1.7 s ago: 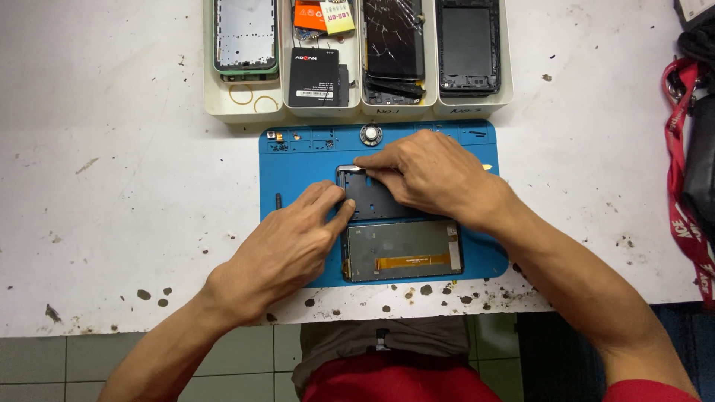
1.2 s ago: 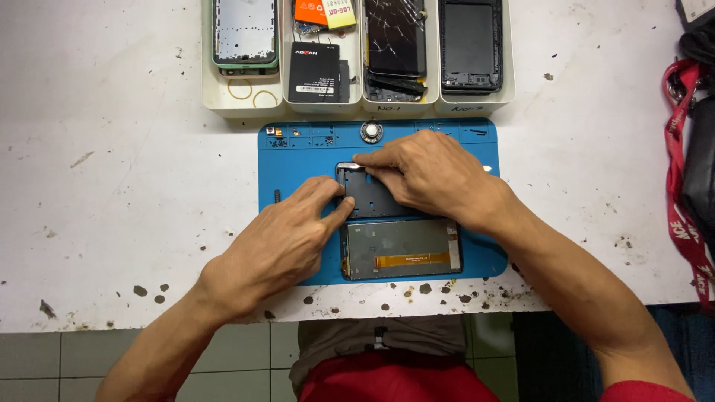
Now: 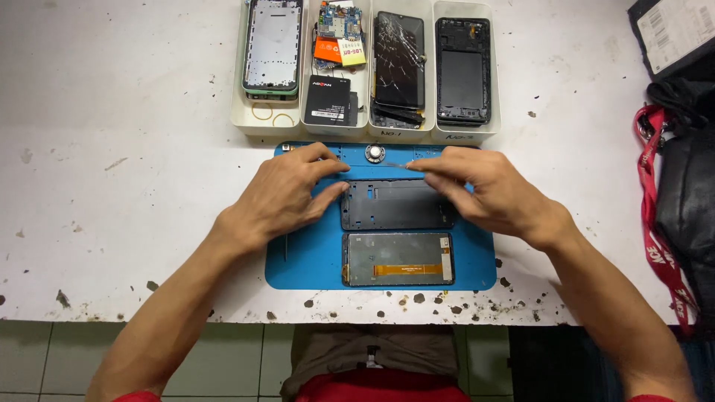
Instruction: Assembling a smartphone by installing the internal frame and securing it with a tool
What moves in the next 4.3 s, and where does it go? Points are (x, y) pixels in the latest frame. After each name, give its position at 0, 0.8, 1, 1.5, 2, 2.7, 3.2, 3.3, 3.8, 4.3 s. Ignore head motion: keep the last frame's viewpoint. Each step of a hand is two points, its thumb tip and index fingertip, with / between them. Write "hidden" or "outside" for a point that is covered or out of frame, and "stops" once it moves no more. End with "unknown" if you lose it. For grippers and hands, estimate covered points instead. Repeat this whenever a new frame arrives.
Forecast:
thin metal pry tool: (407, 166) (391, 181) (391, 180) (389, 180) (382, 181) (387, 180) (385, 181) (382, 179) (381, 179) (391, 179)
left hand: (343, 183)/(345, 170) (349, 179)/(353, 178) (348, 179)/(354, 177) (349, 180)/(355, 179) (350, 179)/(356, 180) (350, 181)/(355, 179) (349, 181)/(354, 179) (350, 181)/(355, 179) (349, 182)/(355, 179) (353, 228)/(356, 160)
right hand: (427, 171)/(409, 164) (408, 178)/(399, 177) (406, 175)/(396, 176) (404, 176)/(397, 179) (394, 176)/(389, 178) (403, 177)/(397, 179) (401, 177)/(395, 179) (398, 178)/(391, 179) (395, 180)/(388, 181) (404, 178)/(397, 179)

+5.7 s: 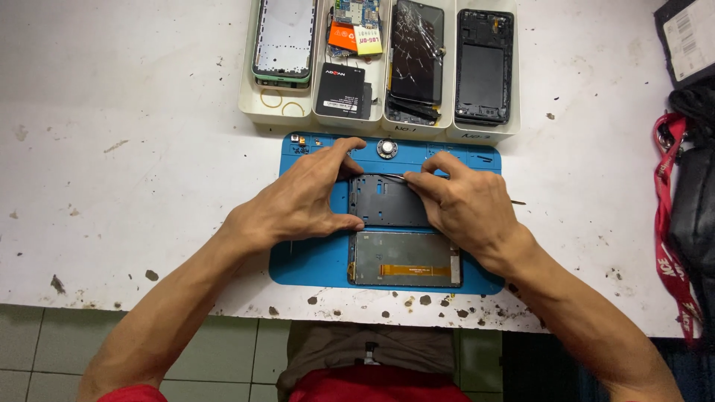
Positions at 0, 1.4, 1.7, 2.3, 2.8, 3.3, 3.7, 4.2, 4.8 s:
right hand: (418, 177)/(408, 179) (422, 175)/(413, 178) (420, 176)/(412, 178) (429, 176)/(421, 170) (412, 174)/(407, 176) (409, 174)/(404, 178) (406, 174)/(403, 179) (401, 177)/(396, 181) (402, 177)/(397, 181)

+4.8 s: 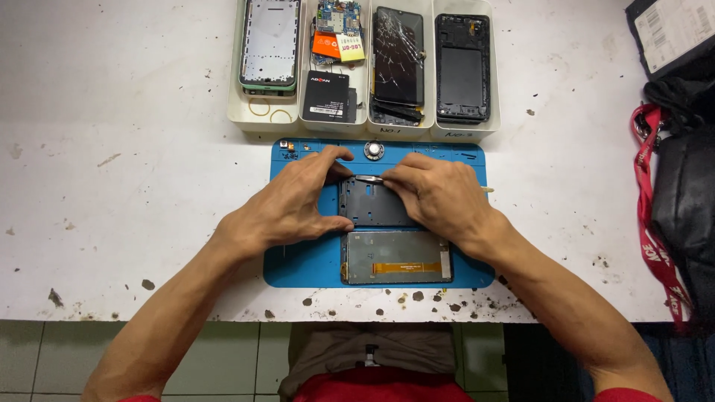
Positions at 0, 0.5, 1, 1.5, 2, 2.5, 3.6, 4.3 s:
thin metal pry tool: (377, 179) (410, 172) (398, 177) (400, 179) (399, 177) (396, 178) (388, 180) (377, 178)
right hand: (388, 178)/(384, 182) (406, 173)/(403, 169) (410, 175)/(405, 175) (411, 178)/(409, 180) (411, 173)/(401, 172) (407, 178)/(403, 176) (399, 177)/(398, 179) (388, 179)/(387, 180)

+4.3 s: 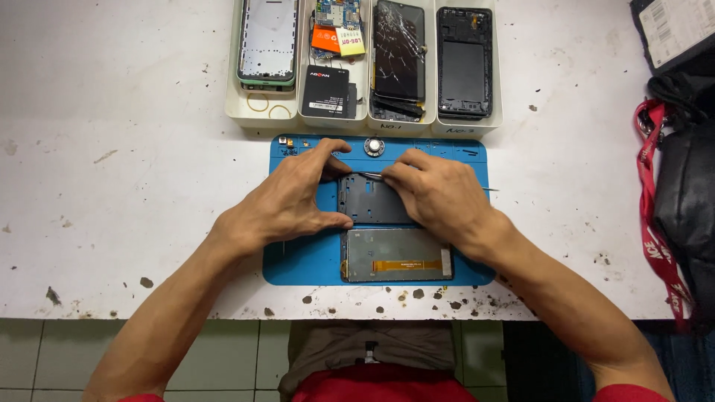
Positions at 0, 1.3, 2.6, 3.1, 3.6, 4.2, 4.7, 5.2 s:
thin metal pry tool: (378, 175) (439, 158) (418, 176) (406, 176) (401, 176) (405, 175) (397, 176) (396, 174)
left hand: (350, 226)/(349, 145) (350, 225)/(361, 159) (352, 223)/(364, 184) stops
right hand: (389, 176)/(388, 177) (436, 160)/(428, 155) (426, 175)/(425, 172) (415, 177)/(414, 177) (409, 175)/(410, 177) (415, 173)/(417, 176) (406, 174)/(408, 176) (405, 172)/(408, 175)

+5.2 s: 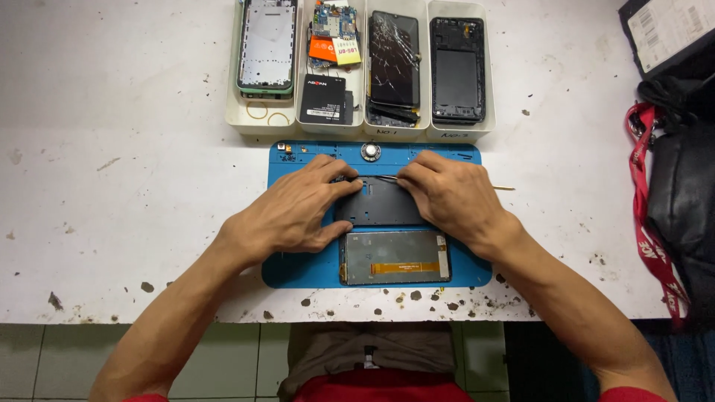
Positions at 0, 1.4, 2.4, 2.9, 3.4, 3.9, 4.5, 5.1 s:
thin metal pry tool: (392, 178) (435, 189) (386, 179) (381, 177) (428, 174) (428, 188) (434, 172) (408, 182)
left hand: (350, 226)/(357, 191) (343, 198)/(334, 191) (354, 226)/(353, 179) (355, 226)/(352, 178) (367, 215)/(354, 177) (371, 171)/(366, 181) (373, 178)/(344, 188) (361, 228)/(367, 195)
right hand: (401, 175)/(404, 178) (428, 191)/(424, 174) (399, 178)/(394, 181) (396, 179)/(390, 179) (422, 183)/(424, 163) (420, 192)/(419, 174) (435, 174)/(426, 168) (419, 180)/(414, 181)

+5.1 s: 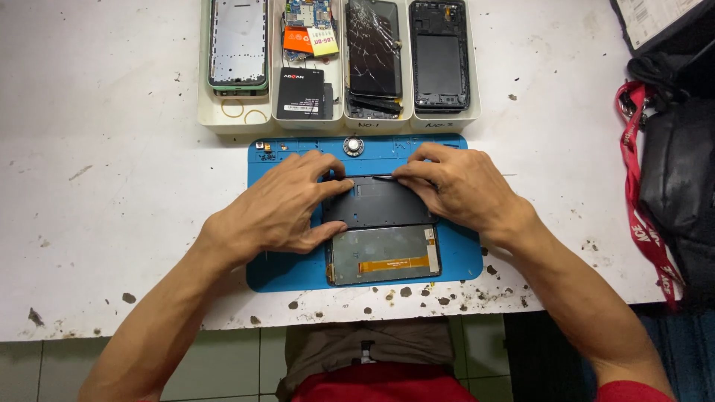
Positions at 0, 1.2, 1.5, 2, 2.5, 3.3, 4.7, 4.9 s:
thin metal pry tool: (391, 175) (391, 176) (392, 176) (390, 177) (382, 177) (375, 178) (374, 180) (371, 184)
left hand: (345, 226)/(350, 191) (344, 225)/(350, 191) (344, 225)/(349, 191) (343, 225)/(349, 192) (344, 226)/(348, 194) (344, 227)/(349, 192) (333, 188)/(336, 170) (345, 193)/(351, 179)
right hand: (402, 173)/(398, 175) (402, 176)/(399, 178) (403, 175)/(401, 175) (401, 176)/(400, 177) (395, 176)/(392, 178) (389, 177)/(385, 180) (378, 179)/(368, 179) (376, 183)/(369, 182)

